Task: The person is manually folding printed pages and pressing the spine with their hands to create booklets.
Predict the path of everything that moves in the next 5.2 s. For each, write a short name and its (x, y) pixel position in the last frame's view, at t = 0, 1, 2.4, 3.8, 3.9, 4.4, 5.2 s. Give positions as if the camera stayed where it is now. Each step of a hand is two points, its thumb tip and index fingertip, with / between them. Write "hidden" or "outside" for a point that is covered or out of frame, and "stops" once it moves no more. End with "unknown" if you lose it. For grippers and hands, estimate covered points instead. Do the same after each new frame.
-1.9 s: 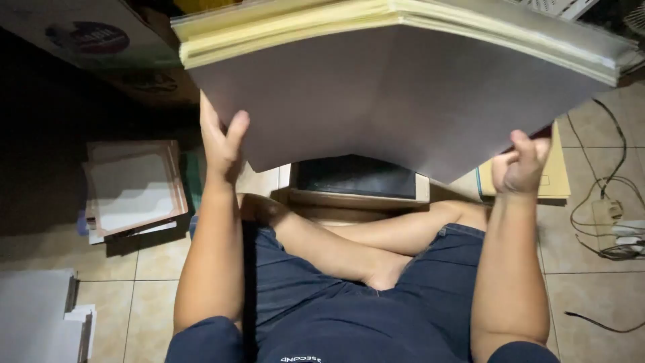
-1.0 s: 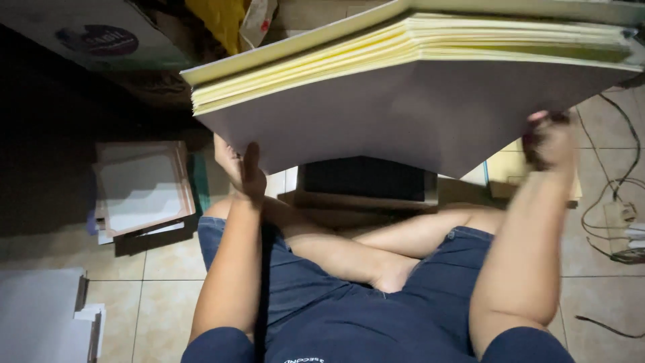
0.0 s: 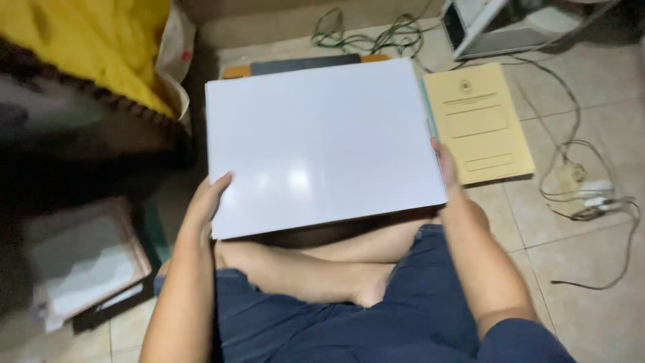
stack of large white printed sheets: (322, 146) (326, 168) (319, 175) stops
printed cover sheet with green and yellow stripes: (322, 146) (317, 162) (300, 164) stops
left hand: (238, 166)/(228, 166) (247, 185)/(233, 185) (207, 212)/(196, 209) (235, 195)/(221, 178) (287, 185)/(271, 161) (338, 173)/(338, 149) (333, 172)/(332, 147)
right hand: (428, 141)/(413, 139) (419, 163)/(408, 167) (382, 196)/(412, 178) (346, 195)/(349, 166) (345, 195)/(349, 166) (342, 177)/(347, 149) (336, 151)/(343, 126)

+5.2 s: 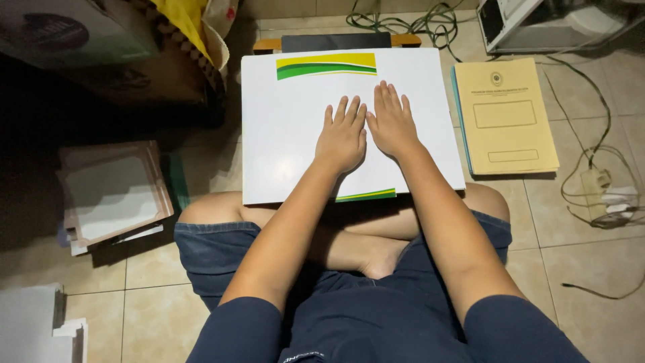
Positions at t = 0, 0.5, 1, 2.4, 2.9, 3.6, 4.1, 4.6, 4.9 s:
stack of large white printed sheets: (350, 123) (350, 123) (350, 123) (350, 123) (350, 123) (350, 123) (354, 123) (349, 138) (343, 140)
printed cover sheet with green and yellow stripes: (333, 126) (331, 127) (331, 124) (331, 126) (329, 125) (325, 136) (328, 127) (324, 143) (318, 144)
left hand: (364, 129)/(364, 108) (363, 130)/(359, 105) (360, 127)/(356, 103) (365, 132)/(365, 108) (371, 123)/(368, 103) (222, 120)/(203, 108) (227, 123)/(264, 137) (248, 129)/(263, 155) (252, 151)/(205, 140)
right hand: (368, 112)/(377, 90) (370, 135)/(381, 110) (372, 141)/(383, 118) (374, 146)/(385, 121) (376, 147)/(386, 122) (468, 134)/(480, 120) (451, 140)/(428, 147) (449, 146)/(426, 159) (445, 150)/(423, 164)

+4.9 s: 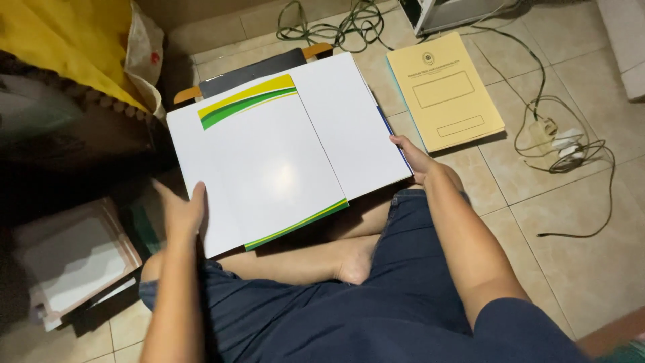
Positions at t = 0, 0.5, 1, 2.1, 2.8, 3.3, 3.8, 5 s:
left hand: (202, 183)/(154, 183) (312, 156)/(303, 131) (312, 155)/(302, 129) (294, 147)/(285, 125) stops
right hand: (389, 136)/(376, 154) (382, 137)/(378, 151) (317, 170)/(314, 142) (292, 120)/(299, 96) (283, 111)/(287, 86) (303, 154)/(307, 128) (298, 140)/(307, 115) (285, 118)/(290, 94)

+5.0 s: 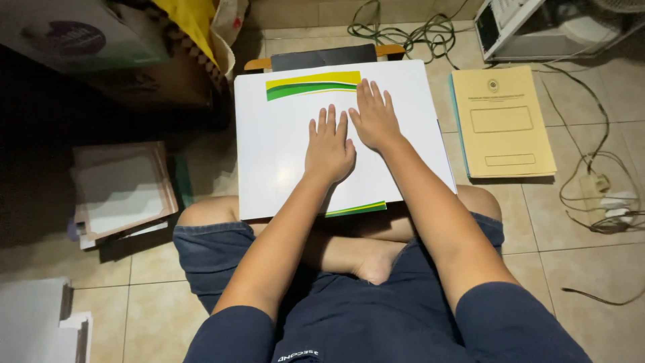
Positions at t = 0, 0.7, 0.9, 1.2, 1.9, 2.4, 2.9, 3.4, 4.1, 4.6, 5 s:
left hand: (349, 141)/(344, 114) (349, 141)/(343, 113) (350, 142)/(344, 115) (357, 138)/(345, 112) (374, 136)/(372, 114) (363, 132)/(358, 110) (347, 135)/(339, 113) stops
right hand: (350, 108)/(359, 87) (353, 100)/(362, 76) (355, 110)/(365, 88) (369, 170)/(378, 146) (370, 170)/(379, 146) (371, 172)/(379, 147) (351, 108)/(362, 88) (356, 167)/(363, 140) (359, 151)/(367, 129) (352, 90)/(359, 71) (360, 165)/(368, 142)

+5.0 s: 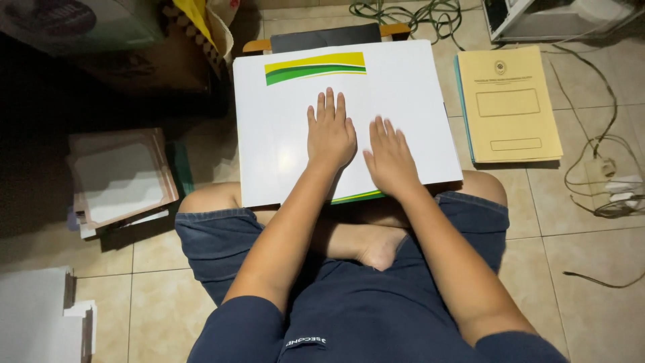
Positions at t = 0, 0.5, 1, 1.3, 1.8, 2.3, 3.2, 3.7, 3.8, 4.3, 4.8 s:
left hand: (348, 120)/(340, 97) (349, 121)/(339, 94) (349, 119)/(342, 96) (349, 119)/(341, 96) (349, 121)/(341, 97) (347, 121)/(341, 95) (370, 87)/(366, 67) (358, 114)/(354, 90) (358, 114)/(353, 90) (350, 114)/(345, 90) (350, 113)/(346, 91)
right hand: (364, 150)/(372, 126) (352, 75)/(359, 52) (366, 157)/(377, 133) (352, 85)/(366, 64) (363, 146)/(375, 122) (354, 81)/(366, 58) (367, 153)/(378, 128) (366, 150)/(376, 125) (366, 137)/(374, 112) (363, 137)/(365, 112) (355, 96)/(361, 73)

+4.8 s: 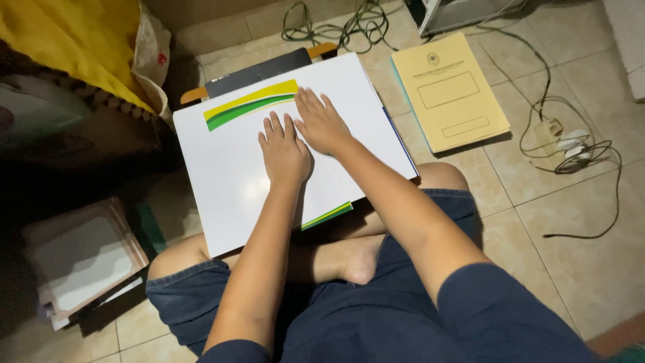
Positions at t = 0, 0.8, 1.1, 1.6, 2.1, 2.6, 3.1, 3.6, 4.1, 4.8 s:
printed cover sheet with green and yellow stripes: (276, 157) (273, 157) (274, 155) (273, 156) (276, 155) (275, 154) (276, 155) (275, 159) (290, 177) (308, 144)
left hand: (295, 137)/(286, 117) (293, 139)/(285, 115) (294, 137)/(286, 115) (294, 137)/(285, 115) (317, 115)/(303, 96) (321, 133)/(311, 109) (308, 94)/(297, 73) (318, 161)/(313, 138) (337, 175)/(330, 156) (308, 181)/(307, 182)
right hand: (294, 121)/(296, 97) (289, 108)/(295, 83) (308, 147)/(313, 123) (289, 108)/(296, 86) (323, 177)/(327, 150) (326, 178)/(329, 148) (326, 179)/(328, 148) (326, 179)/(329, 154) (352, 205)/(355, 185) (347, 208)/(336, 199)

